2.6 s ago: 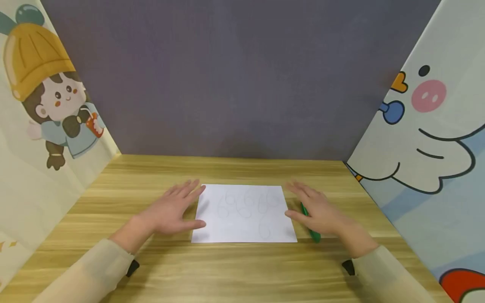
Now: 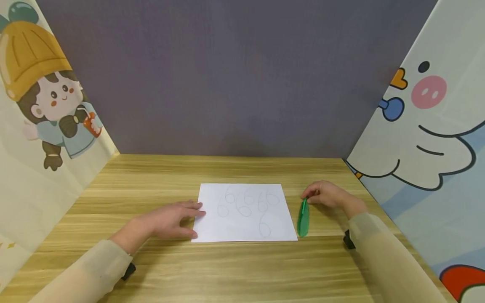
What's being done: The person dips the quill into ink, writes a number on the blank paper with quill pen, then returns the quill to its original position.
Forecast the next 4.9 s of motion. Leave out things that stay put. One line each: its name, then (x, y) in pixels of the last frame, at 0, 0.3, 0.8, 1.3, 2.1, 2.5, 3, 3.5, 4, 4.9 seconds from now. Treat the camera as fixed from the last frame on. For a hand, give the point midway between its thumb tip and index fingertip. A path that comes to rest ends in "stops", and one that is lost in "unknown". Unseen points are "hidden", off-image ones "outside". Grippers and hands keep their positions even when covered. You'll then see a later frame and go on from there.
green feather quill pen: (304, 215) (296, 212) (292, 209) (287, 201) (286, 186) (288, 178) (296, 175) (321, 183) (321, 181) (297, 182)
right hand: (307, 201) (309, 203) (309, 203) (310, 204) (301, 199) (300, 197) (299, 196) (298, 196) (294, 193) (269, 188)

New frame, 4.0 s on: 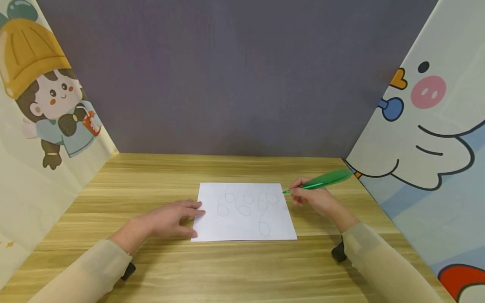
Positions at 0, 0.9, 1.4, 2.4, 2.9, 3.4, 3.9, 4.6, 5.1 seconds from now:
green feather quill pen: (321, 181) (297, 181) (279, 185) (264, 187) (263, 192) (267, 199) stops
right hand: (293, 192) (269, 187) (254, 196) (242, 204) (241, 207) (243, 210) stops

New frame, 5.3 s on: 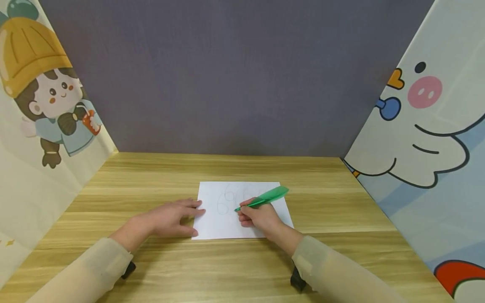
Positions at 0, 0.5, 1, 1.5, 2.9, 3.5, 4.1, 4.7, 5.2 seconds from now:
green feather quill pen: (264, 199) (264, 198) (264, 199) (264, 201) (261, 204) (261, 207) (265, 209) (269, 207) (270, 203)
right hand: (242, 209) (242, 209) (240, 211) (241, 215) (238, 223) (239, 227) (243, 230) (249, 228) (249, 223)

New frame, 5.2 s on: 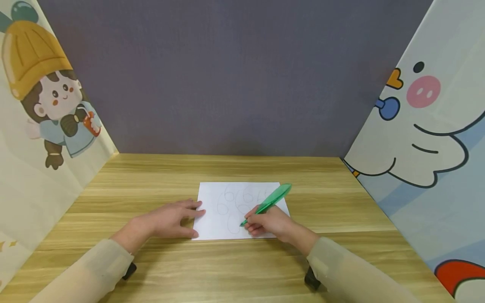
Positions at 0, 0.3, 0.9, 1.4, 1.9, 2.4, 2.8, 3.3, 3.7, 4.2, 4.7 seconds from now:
green feather quill pen: (268, 202) (268, 201) (265, 199) (263, 199) (260, 199) (259, 200) (257, 201) (258, 202) (266, 195) (284, 189) (306, 185)
right hand: (248, 222) (247, 220) (244, 217) (243, 216) (239, 217) (237, 219) (236, 221) (236, 221) (245, 212) (262, 200) (282, 194)

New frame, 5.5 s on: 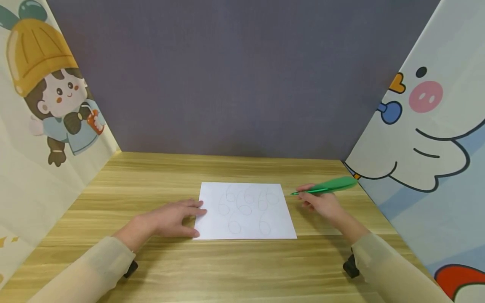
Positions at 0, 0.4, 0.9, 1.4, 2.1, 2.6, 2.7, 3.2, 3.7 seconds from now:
green feather quill pen: (326, 186) (331, 191) (322, 204) (299, 202) (307, 210) (306, 218) stops
right hand: (301, 192) (306, 188) (313, 189) (314, 185) (309, 190) (304, 197) stops

